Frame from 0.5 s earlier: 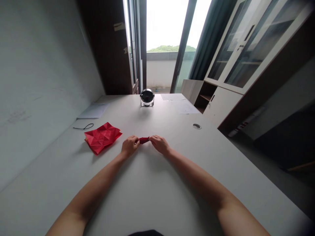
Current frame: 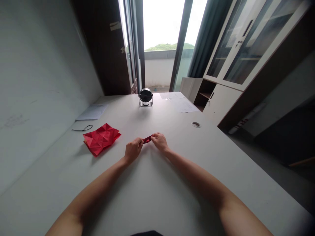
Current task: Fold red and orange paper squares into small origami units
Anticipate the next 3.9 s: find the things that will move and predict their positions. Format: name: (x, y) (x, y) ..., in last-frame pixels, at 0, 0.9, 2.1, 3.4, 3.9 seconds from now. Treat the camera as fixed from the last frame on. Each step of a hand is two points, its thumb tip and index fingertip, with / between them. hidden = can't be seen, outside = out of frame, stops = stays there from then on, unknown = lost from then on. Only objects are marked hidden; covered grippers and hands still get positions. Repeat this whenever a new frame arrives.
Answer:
red origami paper sheet: (147, 140) (145, 136) (144, 144) (145, 147) (140, 137)
left hand: (142, 142)/(144, 143) (132, 138)/(132, 142) (143, 141)/(145, 141) (145, 142)/(148, 142) (137, 137)/(140, 136)
right hand: (152, 137)/(151, 138) (157, 130)/(158, 131) (152, 134)/(152, 136) (148, 143)/(148, 142) (150, 140)/(152, 141)

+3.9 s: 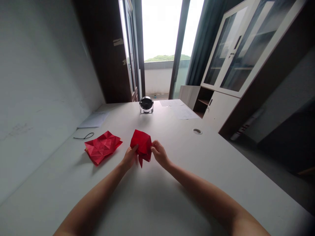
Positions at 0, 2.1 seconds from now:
red origami paper sheet: (142, 145) (149, 144)
right hand: (152, 148)/(153, 149) (158, 140)/(158, 141)

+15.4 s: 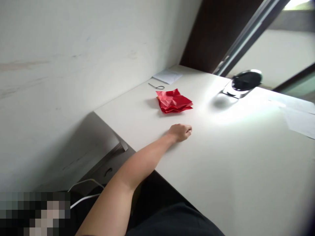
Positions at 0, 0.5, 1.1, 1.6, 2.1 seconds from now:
left hand: (190, 131)/(190, 132) (229, 154)/(228, 155) (227, 146)/(227, 149) (225, 139)/(224, 142) (218, 133)/(218, 136)

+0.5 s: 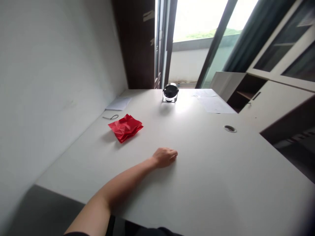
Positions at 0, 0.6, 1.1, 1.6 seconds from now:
left hand: (174, 158)/(175, 158) (172, 151)/(173, 153) (167, 146)/(169, 148) (163, 144)/(164, 145)

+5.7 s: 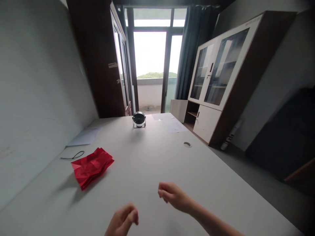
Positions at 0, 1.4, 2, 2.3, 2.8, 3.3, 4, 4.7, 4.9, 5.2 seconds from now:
left hand: (136, 201)/(139, 210) (139, 170)/(140, 172) stops
right hand: (159, 194)/(159, 199) (149, 171)/(146, 170) (148, 171)/(145, 170) (148, 171)/(145, 170) (149, 171)/(146, 170) (149, 171)/(146, 170) (149, 171)/(146, 170) (149, 169)/(147, 172) (148, 171)/(150, 175) (148, 171)/(149, 174)

